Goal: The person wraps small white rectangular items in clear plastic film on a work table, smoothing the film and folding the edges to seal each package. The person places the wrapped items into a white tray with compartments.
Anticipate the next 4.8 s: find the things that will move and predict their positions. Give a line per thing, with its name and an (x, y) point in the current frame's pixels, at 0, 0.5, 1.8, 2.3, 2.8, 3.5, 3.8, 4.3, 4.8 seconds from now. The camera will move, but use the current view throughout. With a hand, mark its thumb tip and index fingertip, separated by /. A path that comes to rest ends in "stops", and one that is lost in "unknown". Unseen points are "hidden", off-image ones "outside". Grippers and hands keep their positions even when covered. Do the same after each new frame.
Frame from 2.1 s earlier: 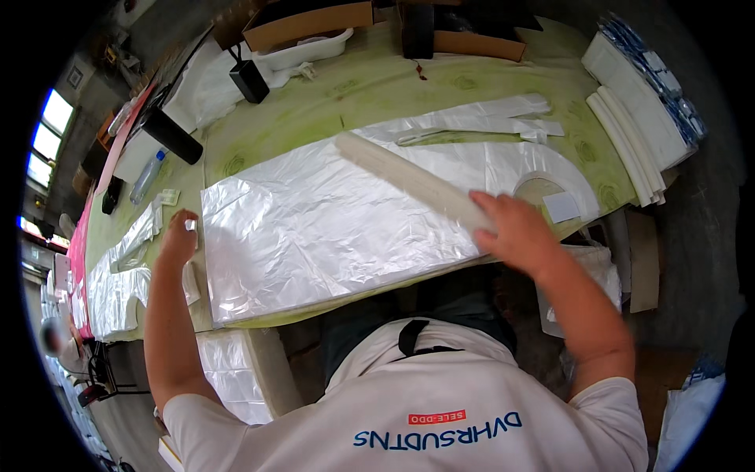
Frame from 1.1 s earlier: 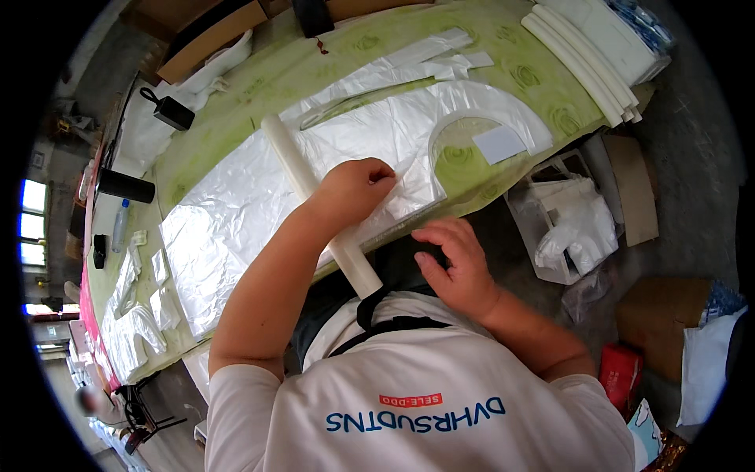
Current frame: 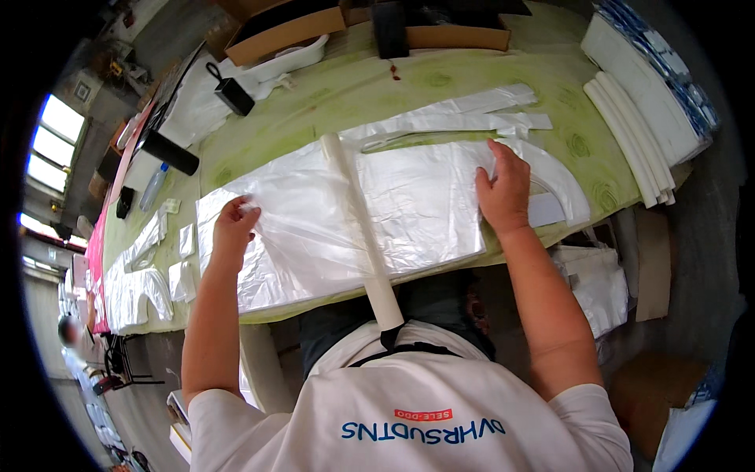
long cream tube: (362, 230) (362, 230) (328, 242) (330, 238) (328, 237) (317, 239) (271, 255) (231, 269) (225, 268)
thin white plastic apron: (342, 224) (343, 223) (347, 224) (341, 217) (328, 219) (311, 227) (269, 233) (229, 253) (227, 254)
left hand: (261, 210)/(252, 196) (342, 238)/(330, 199) (325, 268)/(318, 230) (325, 263)/(318, 227) (325, 261)/(303, 227) (319, 255)/(326, 224) (282, 264)/(268, 245) (244, 290)/(224, 258) (223, 286)/(209, 258)
right hand: (482, 172)/(491, 142) (417, 253)/(409, 232) (541, 106)/(550, 106) (378, 174)/(376, 142) (341, 210)/(331, 186) (315, 277)/(301, 268) (350, 312)/(334, 303) (362, 326)/(346, 321) (363, 323)/(349, 318)

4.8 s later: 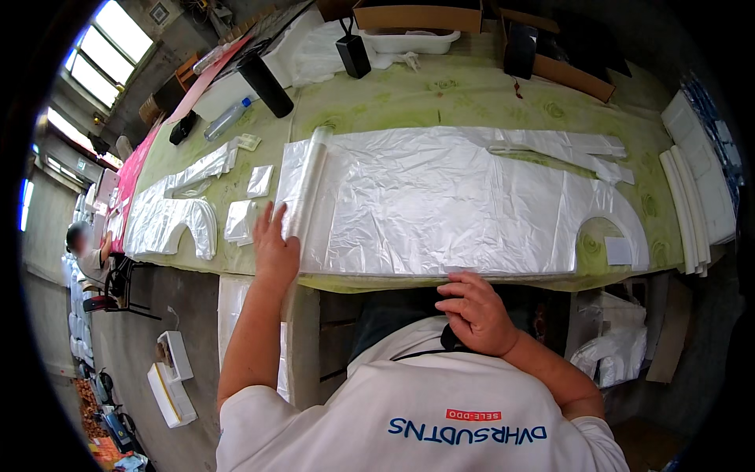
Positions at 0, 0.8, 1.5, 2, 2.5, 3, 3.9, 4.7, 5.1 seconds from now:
long cream tube: (296, 222) (384, 250) (400, 264) (420, 255) (468, 243) (488, 256) (471, 247) (547, 366) (505, 261)
thin white plastic apron: (300, 209) (383, 238) (400, 253) (421, 244) (464, 229) (482, 240) (464, 234) (459, 224) (465, 214)
left hand: (292, 240)/(285, 206) (377, 254)/(367, 222) (413, 322)/(380, 275) (419, 310)/(398, 274) (457, 228)/(461, 200) (440, 164)/(433, 155) (429, 146)/(425, 154) (432, 140)/(413, 130) (449, 307)/(478, 264)
right hand: (451, 314)/(443, 306) (438, 293)/(429, 276) (412, 295)/(414, 306) (423, 295)/(415, 297) (478, 297)/(481, 276) (504, 310)/(504, 290) (484, 306)/(489, 285) (552, 429)/(560, 407) (566, 322)/(575, 288)

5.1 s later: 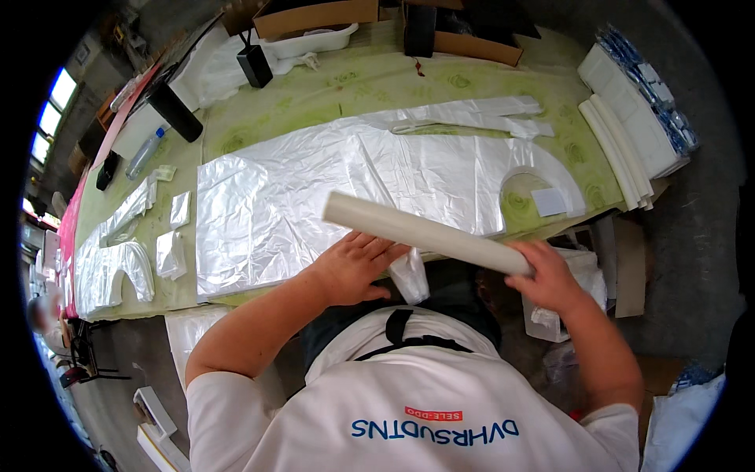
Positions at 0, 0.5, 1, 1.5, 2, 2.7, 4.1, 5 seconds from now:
long cream tube: (431, 236) (430, 142) (442, 142) stops
thin white plastic apron: (380, 198) (382, 229) (384, 242) (380, 212) (403, 244) (410, 225) (344, 203) (390, 237)
left hand: (386, 294)/(403, 246) (381, 278)/(409, 251) (367, 259)/(363, 212) (379, 239)/(366, 182) (389, 293)/(416, 242) (390, 236)/(389, 211) (344, 181)/(321, 152) (348, 205)/(354, 202)
right hand: (511, 282)/(511, 247) (467, 205)/(463, 169) (399, 246)/(398, 236) (394, 222)/(402, 200) (421, 272)/(419, 250) (427, 246)/(434, 241) (363, 218)/(339, 205) (421, 308)/(428, 277)

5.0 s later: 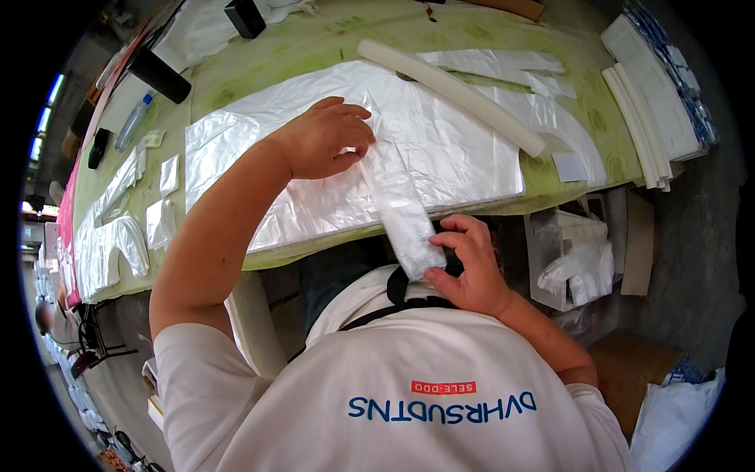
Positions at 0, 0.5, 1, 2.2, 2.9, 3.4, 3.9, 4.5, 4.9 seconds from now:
thin white plastic apron: (396, 195) (402, 200) (401, 195) (405, 206) (395, 196) (397, 140) (417, 163) (432, 185) (431, 155)
left hand: (349, 159)/(356, 156) (369, 151)/(370, 129) (369, 177)/(374, 149) (382, 224)/(402, 175) (381, 211)/(389, 164) (389, 179)/(376, 118) (404, 221)/(418, 160) (394, 193)/(407, 171) (396, 169)/(392, 141)
right hand: (429, 274)/(438, 241) (411, 260)/(427, 228) (404, 254)/(407, 234) (453, 230)/(440, 216) (420, 201)/(415, 191) (406, 160)/(414, 160) (423, 199)/(427, 177) (447, 202)/(435, 181) (437, 171)/(449, 147)

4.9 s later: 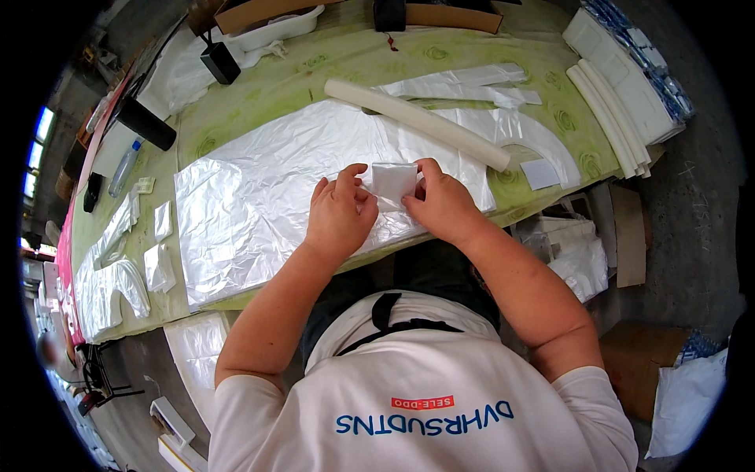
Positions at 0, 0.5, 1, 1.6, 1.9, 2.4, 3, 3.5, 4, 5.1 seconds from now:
long cream tube: (421, 119) (421, 119) (421, 119) (421, 119) (421, 119) (421, 119) (421, 119) (412, 140) (380, 202) (367, 206)
thin white plastic apron: (393, 186) (398, 195) (377, 249) (373, 283) (354, 273) (199, 228) (167, 221) stops
thin white plastic apron: hidden hidden hidden (331, 190) (331, 190) (331, 190) (331, 190) (331, 190) (331, 190) (388, 175)
left hand: (370, 201)/(363, 174) (403, 225)/(397, 178) (378, 259)/(390, 255) (363, 287)/(350, 265) (355, 300)/(352, 287) (181, 241)/(182, 219) (157, 228)/(154, 215) (313, 205)/(313, 172) (394, 200)/(403, 174) (459, 144)/(436, 128)
right hand: (409, 198)/(418, 173) (407, 195)/(412, 156) (393, 250)/(385, 219) (382, 264)/(382, 248) (354, 273)/(354, 251) (389, 245)/(390, 229) (417, 236)/(417, 225) (453, 204)/(451, 164) (415, 268)/(420, 233) (470, 147)/(468, 114)

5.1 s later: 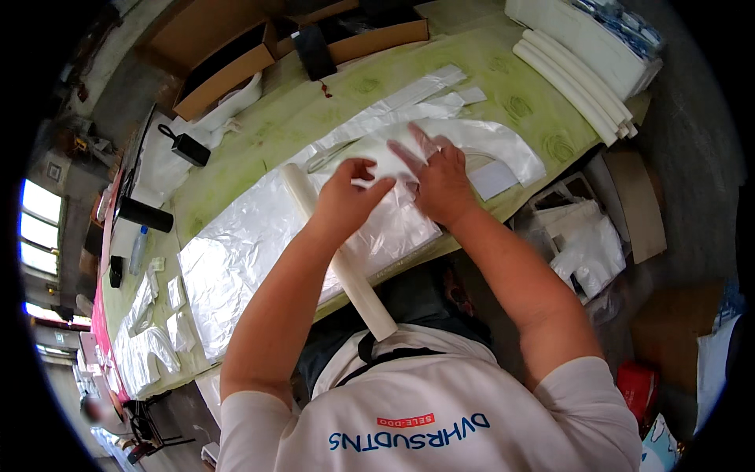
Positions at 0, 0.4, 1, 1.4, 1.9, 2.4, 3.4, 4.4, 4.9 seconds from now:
long cream tube: (339, 251) (339, 251) (339, 251) (332, 253) (345, 249) (339, 252) (326, 263) (319, 262) (292, 278)
thin white plastic apron: (354, 218) (330, 218) (306, 252) (300, 253) (306, 253) (295, 256) (291, 251) (268, 259) (253, 269)
left hand: (389, 180)/(370, 168) (288, 169)/(286, 162) (284, 255)/(275, 224) (297, 255)/(279, 221) (314, 275)/(301, 244) (301, 272)/(288, 226) (306, 279)/(292, 246) (283, 287)/(294, 257) (304, 319)/(292, 286)
right hand: (412, 175)/(395, 144) (436, 158)/(435, 129) (434, 160)/(429, 142) (341, 328)/(323, 311) (354, 319)/(335, 302) (343, 329)/(322, 312) (497, 97)/(525, 85) (298, 312)/(274, 295) (322, 346)/(304, 345)

